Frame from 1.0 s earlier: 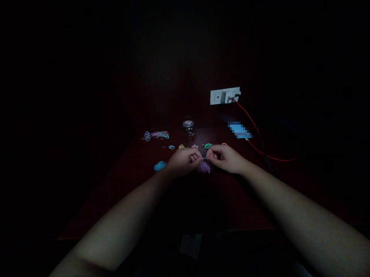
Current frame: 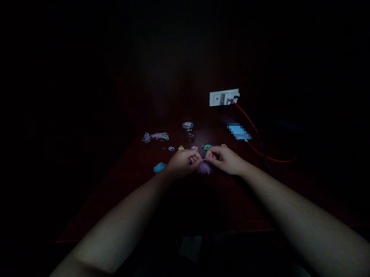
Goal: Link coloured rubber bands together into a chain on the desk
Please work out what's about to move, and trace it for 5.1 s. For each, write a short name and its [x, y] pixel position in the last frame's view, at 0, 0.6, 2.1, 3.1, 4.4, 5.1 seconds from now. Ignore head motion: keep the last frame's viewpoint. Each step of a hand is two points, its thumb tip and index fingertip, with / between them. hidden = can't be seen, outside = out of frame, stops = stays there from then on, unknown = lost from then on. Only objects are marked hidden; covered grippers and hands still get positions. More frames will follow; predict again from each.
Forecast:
left hand: [201, 162]/[200, 163] [202, 161]/[200, 163] [199, 163]/[198, 165] [193, 162]/[191, 163] [201, 165]/[199, 166] [201, 164]/[201, 165]
right hand: [206, 159]/[207, 161] [207, 159]/[208, 160] [208, 161]/[209, 161] [214, 160]/[216, 159] [209, 163]/[209, 164] [211, 163]/[211, 164]

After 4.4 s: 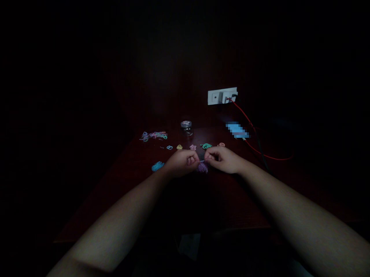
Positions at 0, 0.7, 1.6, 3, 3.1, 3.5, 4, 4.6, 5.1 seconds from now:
small dark rubber band: [161, 147] [161, 147] [161, 147] hidden hidden [164, 145] [197, 154] [201, 155] [201, 155]
left hand: [199, 164]/[197, 165] [199, 163]/[199, 164] [199, 163]/[199, 163] [162, 150]/[162, 150] [162, 150]/[162, 151] [163, 143]/[163, 144] [195, 156]/[196, 153] [201, 157]/[199, 153] [199, 155]/[198, 152]

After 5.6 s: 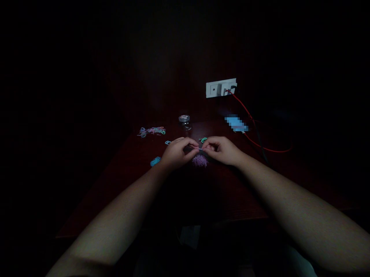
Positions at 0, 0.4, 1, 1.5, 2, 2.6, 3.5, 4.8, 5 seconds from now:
left hand: [198, 150]/[198, 147] [198, 150]/[198, 146] [198, 153]/[200, 145] [197, 153]/[199, 151] [197, 152]/[196, 153] stops

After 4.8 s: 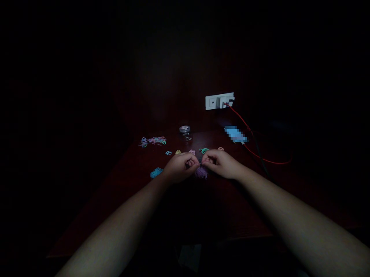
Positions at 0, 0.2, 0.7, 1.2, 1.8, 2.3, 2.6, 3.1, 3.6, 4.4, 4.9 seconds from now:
left hand: [198, 166]/[197, 166] [198, 165]/[197, 165] [197, 165]/[196, 165] [198, 165]/[197, 165] [199, 166]/[196, 166] [198, 165]/[196, 165] [197, 164]/[196, 164] [194, 158]/[194, 159] [185, 153]/[185, 155] [158, 150]/[160, 148] [160, 148]/[160, 145]

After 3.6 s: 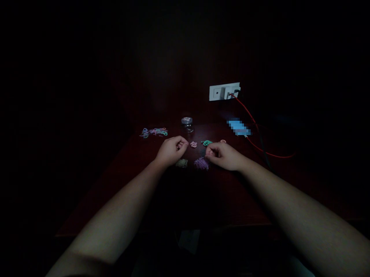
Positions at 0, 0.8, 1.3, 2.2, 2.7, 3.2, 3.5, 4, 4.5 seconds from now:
thin rubber band chain: [206, 155] [206, 157] [207, 154] [205, 149] stops
left hand: [187, 144]/[187, 145] [159, 140]/[161, 139] [161, 139]/[161, 136] [205, 148]/[199, 143] [205, 151]/[201, 146] [203, 150]/[202, 145] [202, 150]/[201, 144] [205, 151]/[204, 144] [202, 149]/[203, 144]
right hand: [206, 157]/[210, 159] [205, 157]/[211, 160] [207, 154]/[212, 157] [205, 150]/[207, 150] [208, 148]/[210, 152] stops

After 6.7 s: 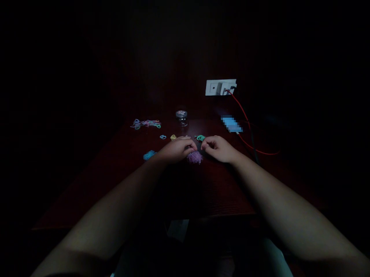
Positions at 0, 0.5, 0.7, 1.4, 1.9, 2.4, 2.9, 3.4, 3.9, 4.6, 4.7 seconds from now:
mint green rubber band: [158, 126] [158, 126] [158, 126] [158, 126] [158, 126] [158, 126] [158, 126] [157, 126] [153, 128] [198, 132] [201, 138]
left hand: [194, 150]/[196, 151] [195, 150]/[198, 151] [195, 151]/[198, 152] [193, 147]/[195, 147] [185, 135]/[188, 134] [128, 132]/[129, 129] [152, 134]/[153, 131] [158, 131]/[159, 129] [150, 130]/[149, 128] [194, 135]/[189, 126] [198, 138]/[194, 129]
right hand: [204, 149]/[202, 151] [205, 148]/[203, 151] [205, 148]/[203, 151] [201, 153]/[199, 153] [196, 155]/[194, 155] [199, 148]/[200, 152] [199, 147]/[201, 152] [203, 141]/[205, 146] [208, 136]/[210, 141] [204, 142]/[203, 136] [203, 144]/[201, 134]

